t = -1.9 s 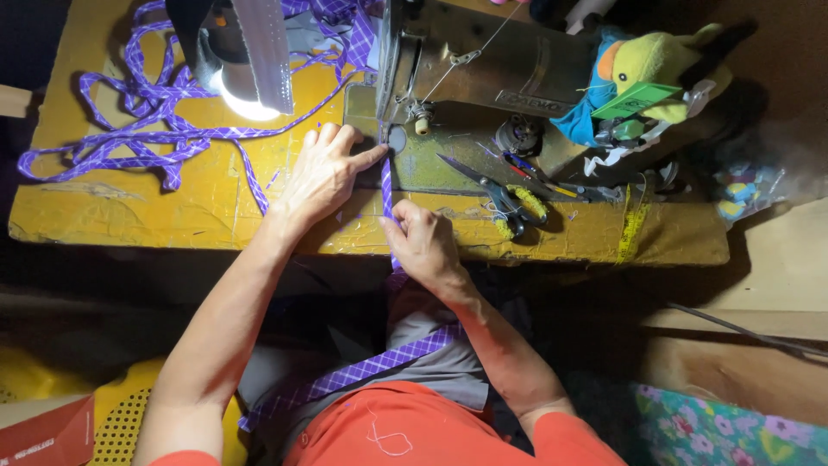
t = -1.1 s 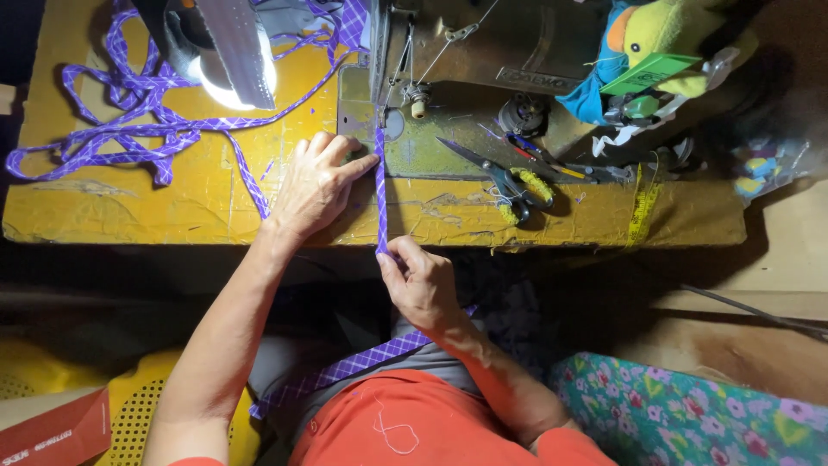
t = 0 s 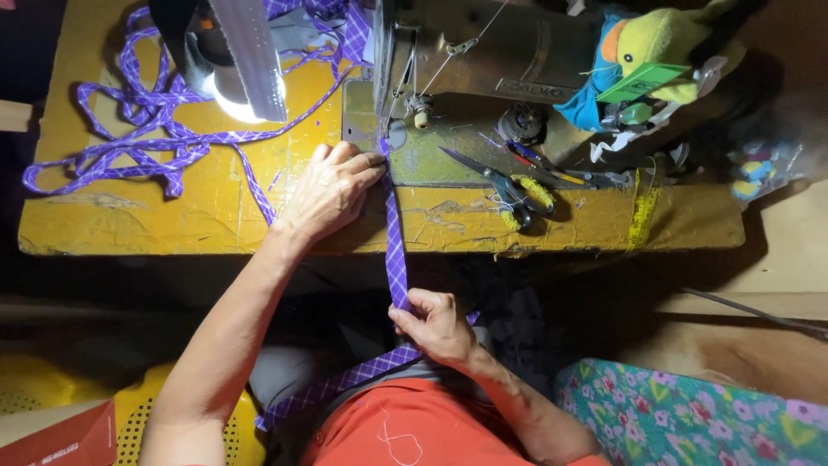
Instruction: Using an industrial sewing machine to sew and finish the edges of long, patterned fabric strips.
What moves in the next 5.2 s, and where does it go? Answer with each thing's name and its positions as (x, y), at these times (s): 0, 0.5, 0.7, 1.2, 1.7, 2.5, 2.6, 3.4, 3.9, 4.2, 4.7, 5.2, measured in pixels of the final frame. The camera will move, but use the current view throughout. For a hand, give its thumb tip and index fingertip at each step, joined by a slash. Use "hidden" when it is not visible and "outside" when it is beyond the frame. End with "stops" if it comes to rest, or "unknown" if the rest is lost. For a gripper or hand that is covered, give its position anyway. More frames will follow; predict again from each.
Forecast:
left hand: (369, 177)/(382, 175) (360, 164)/(376, 159) (357, 160)/(377, 149) (367, 188)/(387, 171) (368, 188)/(388, 172) (359, 155)/(383, 140) (358, 155)/(381, 138) (372, 186)/(388, 174) (375, 187)/(389, 174) (373, 181)/(387, 168) (356, 162)/(381, 145) (363, 186)/(387, 168)
right hand: (393, 312)/(402, 325) (396, 311)/(402, 327) (407, 308)/(419, 318) (400, 303)/(416, 321) (392, 333)/(414, 352) (393, 327)/(411, 346) (399, 323)/(422, 342) (399, 338)/(418, 349) (407, 351)/(444, 364) (405, 345)/(444, 360) (413, 323)/(431, 322) (400, 314)/(413, 327)

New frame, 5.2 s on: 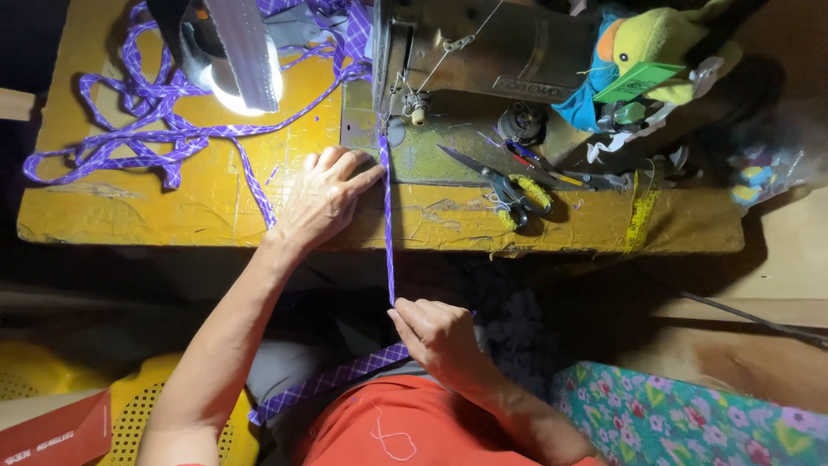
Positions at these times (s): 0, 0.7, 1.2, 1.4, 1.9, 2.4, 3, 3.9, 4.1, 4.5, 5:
left hand: (360, 183)/(384, 165) (366, 182)/(383, 171) (360, 165)/(381, 157) (355, 156)/(378, 146) (354, 172)/(371, 156) (359, 191)/(380, 178) (360, 195)/(381, 178) (371, 183)/(384, 171) (367, 176)/(383, 163) (357, 159)/(381, 140) (372, 186)/(389, 171)
right hand: (392, 310)/(405, 324) (397, 337)/(430, 353) (401, 325)/(433, 343) (401, 321)/(432, 339) (402, 303)/(398, 295) (401, 307)/(395, 298) (396, 309)/(389, 295) (399, 320)/(417, 330) (399, 316)/(421, 328) (402, 307)/(429, 324) (408, 301)/(402, 286)

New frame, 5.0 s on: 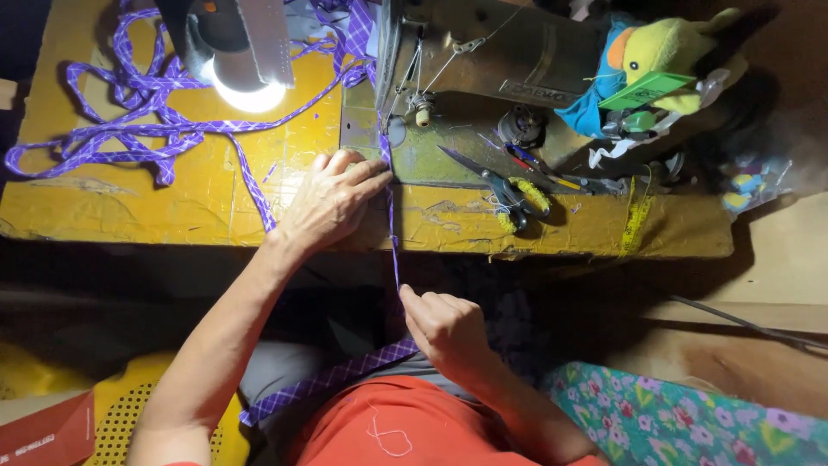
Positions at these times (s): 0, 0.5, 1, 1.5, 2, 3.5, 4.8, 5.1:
left hand: (374, 188)/(391, 172) (367, 193)/(389, 179) (376, 187)/(390, 175) (363, 166)/(384, 154) (356, 163)/(381, 145) (358, 151)/(387, 138) (372, 189)/(388, 176) (370, 188)/(387, 175)
right hand: (410, 305)/(403, 290) (406, 305)/(397, 296) (392, 336)/(392, 346) (393, 328)/(389, 339) (392, 325)/(392, 339) (382, 320)/(383, 332) (409, 311)/(398, 290) (407, 313)/(397, 293)

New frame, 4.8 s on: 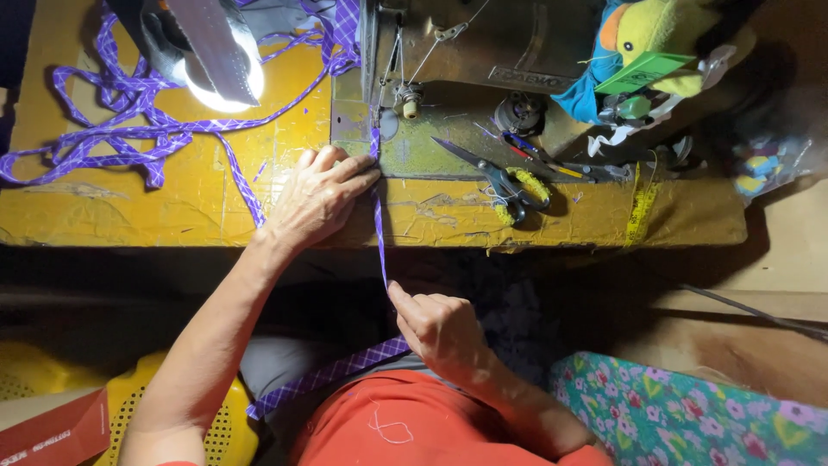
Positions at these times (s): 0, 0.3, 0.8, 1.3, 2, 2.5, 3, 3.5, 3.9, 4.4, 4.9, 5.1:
left hand: (363, 185)/(379, 171) (360, 184)/(377, 170) (363, 186)/(380, 167) (369, 168)/(381, 150) (353, 159)/(375, 140) (351, 171)/(367, 154) (357, 189)/(378, 168) (363, 173)/(378, 160) (353, 156)/(377, 136) (359, 172)/(378, 157) stops
right hand: (404, 308)/(391, 288) (402, 310)/(391, 291) (401, 312)/(413, 327) (399, 301)/(423, 318) (395, 290)/(415, 308) (407, 291)/(410, 284) (396, 301)/(395, 295) (389, 323)/(387, 330) (388, 314)/(391, 327) (388, 323)/(413, 337) stops

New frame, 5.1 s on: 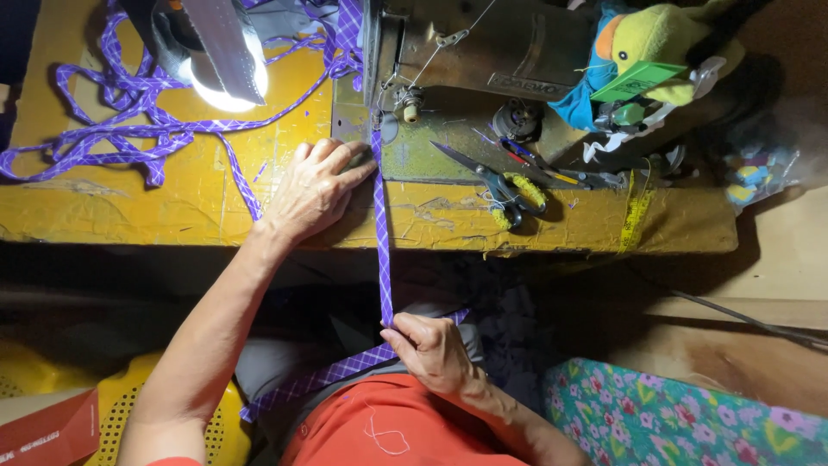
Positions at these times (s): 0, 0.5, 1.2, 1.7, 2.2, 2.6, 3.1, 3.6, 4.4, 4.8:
left hand: (359, 177)/(377, 164) (360, 174)/(373, 161) (345, 150)/(366, 134) (357, 185)/(377, 171) (359, 186)/(380, 172) (360, 175)/(378, 164) (349, 154)/(373, 138) (356, 189)/(382, 170) (358, 186)/(380, 172) (357, 170)/(378, 160)
right hand: (385, 330)/(410, 346) (380, 345)/(403, 364) (389, 326)/(406, 341) (398, 320)/(392, 307) (388, 340)/(395, 357) (386, 338)/(403, 358) (388, 319)/(414, 341) (398, 312)/(392, 298) (386, 327)/(415, 346) (388, 320)/(419, 339)

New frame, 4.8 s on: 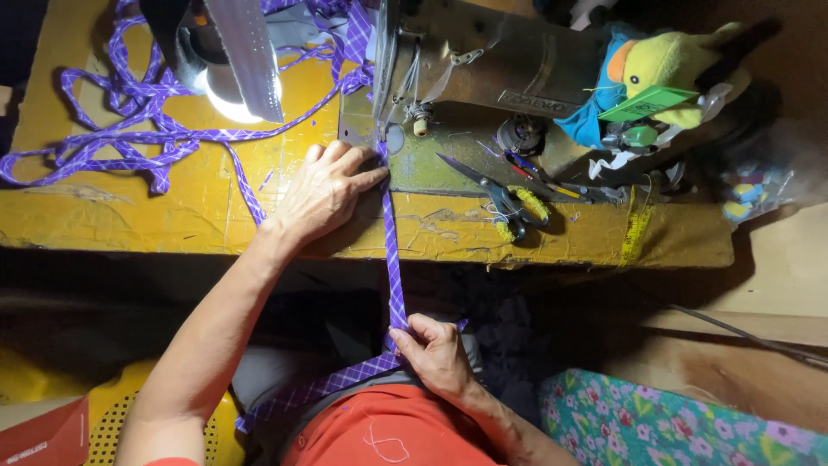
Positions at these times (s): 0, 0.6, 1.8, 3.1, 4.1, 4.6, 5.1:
left hand: (366, 181)/(387, 170) (352, 162)/(378, 147) (367, 198)/(391, 184) (359, 189)/(386, 171) (368, 196)/(389, 182) (364, 187)/(385, 173) (357, 182)/(381, 166)
right hand: (394, 331)/(424, 350) (413, 322)/(429, 332) (387, 344)/(420, 363) (403, 316)/(398, 304) (419, 319)/(415, 304) (405, 320)/(408, 322) (407, 308)/(401, 296)

